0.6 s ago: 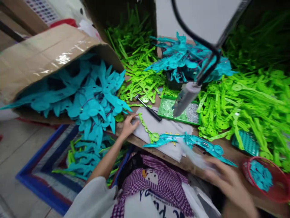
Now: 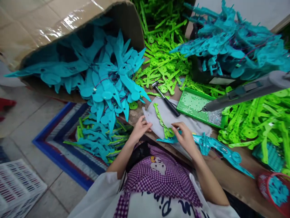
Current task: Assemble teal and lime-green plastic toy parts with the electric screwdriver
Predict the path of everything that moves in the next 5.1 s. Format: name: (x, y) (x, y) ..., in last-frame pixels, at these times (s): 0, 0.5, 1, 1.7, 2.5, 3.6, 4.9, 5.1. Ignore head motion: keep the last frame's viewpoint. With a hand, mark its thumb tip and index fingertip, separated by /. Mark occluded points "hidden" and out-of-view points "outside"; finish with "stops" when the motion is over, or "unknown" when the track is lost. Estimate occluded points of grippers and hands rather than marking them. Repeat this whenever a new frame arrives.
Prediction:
lime-green toy limb half: (163, 124) (162, 123) (162, 123) (162, 122) (158, 117) (161, 124) stops
clear plastic strip: (148, 119) (155, 122) (156, 122) (156, 119) (156, 114) (157, 121) stops
left hand: (153, 124)/(149, 117) (159, 120)/(155, 112) (161, 121)/(156, 113) (159, 122)/(155, 108) (159, 122)/(156, 108) (154, 112)/(158, 108) (174, 113)/(182, 106) (174, 114)/(181, 107)
right hand: (174, 129)/(172, 126) (170, 130)/(167, 129) (170, 130)/(168, 129) (171, 129)/(168, 124) (162, 119)/(158, 114) (234, 152)/(234, 147) (244, 164)/(245, 157) (239, 167)/(238, 161)

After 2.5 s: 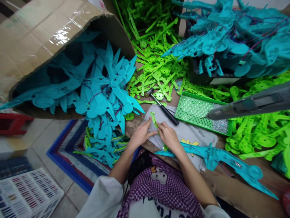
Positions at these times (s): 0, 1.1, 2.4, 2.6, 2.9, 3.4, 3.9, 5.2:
teal toy bow body: (212, 156) (208, 151) (207, 148) (205, 151) (208, 154) (211, 157) (209, 155) (208, 159)
lime-green toy limb half: (156, 125) (160, 133) stops
clear plastic strip: (153, 124) (154, 131) stops
left hand: (157, 132)/(152, 117) (151, 122)/(154, 117) (172, 122)/(180, 113) (172, 123)/(179, 115) (173, 123)/(180, 114) (195, 128)/(201, 122) (195, 118)/(194, 115) (185, 131)/(185, 124)
right hand: (159, 129)/(155, 124) (246, 168)/(245, 161) (260, 180)/(261, 170) (254, 184)/(252, 175) (258, 193)/(254, 184) (270, 182)/(263, 172) (263, 176)/(257, 167) outside

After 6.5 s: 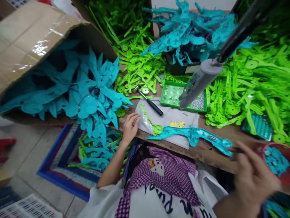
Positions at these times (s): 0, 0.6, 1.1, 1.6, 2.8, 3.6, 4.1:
lime-green toy limb half: (151, 122) (152, 124) (149, 120) (148, 119) (150, 122) (147, 116) (150, 123)
small hand screwdriver: hidden (164, 126) hidden hidden hidden hidden (166, 111)
left hand: (138, 119)/(139, 116) (142, 114)/(146, 109) (143, 114)/(147, 109) (143, 113)/(147, 109) (143, 113)/(147, 109) (143, 114)/(147, 110) (142, 114)/(145, 107)

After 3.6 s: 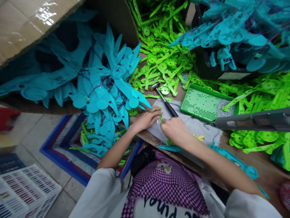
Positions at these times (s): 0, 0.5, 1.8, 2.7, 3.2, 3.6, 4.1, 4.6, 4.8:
lime-green toy limb half: (162, 120) (165, 129) (165, 126) (163, 133) stops
lime-green toy limb half: hidden hidden hidden hidden hidden hidden (159, 119) (190, 131) (173, 134)
small hand screwdriver: hidden (187, 120) (192, 131) stops
left hand: (159, 117)/(164, 113) (158, 117)/(162, 110) (162, 121)/(161, 114) (160, 95)/(161, 85) (138, 130)/(139, 124) (127, 125)/(126, 120) (131, 128)/(127, 124) (152, 117)/(156, 112) (150, 113)/(153, 106)
right hand: (165, 124)/(164, 127) (185, 126)/(183, 120) (173, 151)/(168, 140) (185, 147)/(181, 140) (148, 129)/(144, 125) (133, 119)/(136, 114) (178, 125)/(162, 128) (207, 150)/(195, 141) (181, 155)/(179, 142)

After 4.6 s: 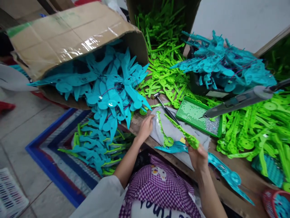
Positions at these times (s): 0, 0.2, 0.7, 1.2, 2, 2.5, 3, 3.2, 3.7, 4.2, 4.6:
lime-green toy limb half: (184, 131) (169, 134) (163, 134) (164, 133) (163, 133) (162, 128) (165, 138) (164, 136) (164, 133) stops
left hand: (152, 120)/(156, 116) (151, 116)/(154, 111) (158, 122)/(161, 117) (159, 122)/(161, 118) (163, 130)/(162, 120) (166, 144)/(168, 131) (167, 145)/(169, 133) (167, 145)/(169, 133) (166, 140)/(167, 136) (166, 137)/(166, 130) (165, 144)/(160, 137)
right hand: (196, 147)/(187, 140) (175, 153)/(174, 141) (170, 149)/(167, 138) (171, 146)/(169, 136) (169, 152)/(164, 142) (173, 152)/(164, 142) (161, 121)/(155, 115) (161, 119)/(155, 114) (163, 115)/(158, 107) (168, 145)/(167, 142) (168, 144)/(167, 142)

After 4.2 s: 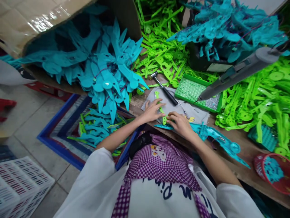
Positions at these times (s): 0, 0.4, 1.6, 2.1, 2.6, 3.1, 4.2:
grey electric screwdriver: (238, 74) (238, 74) (238, 74) (234, 73) (205, 63) (204, 63) (164, 63)
left hand: (164, 115)/(164, 109) (164, 122)/(158, 116) (157, 104)/(158, 96) stops
right hand: (167, 122)/(166, 120) (167, 121)/(166, 120) (156, 94)/(152, 93) (222, 85)/(229, 73) (198, 59)/(194, 64) (199, 60)/(194, 66) (158, 62)/(156, 67)

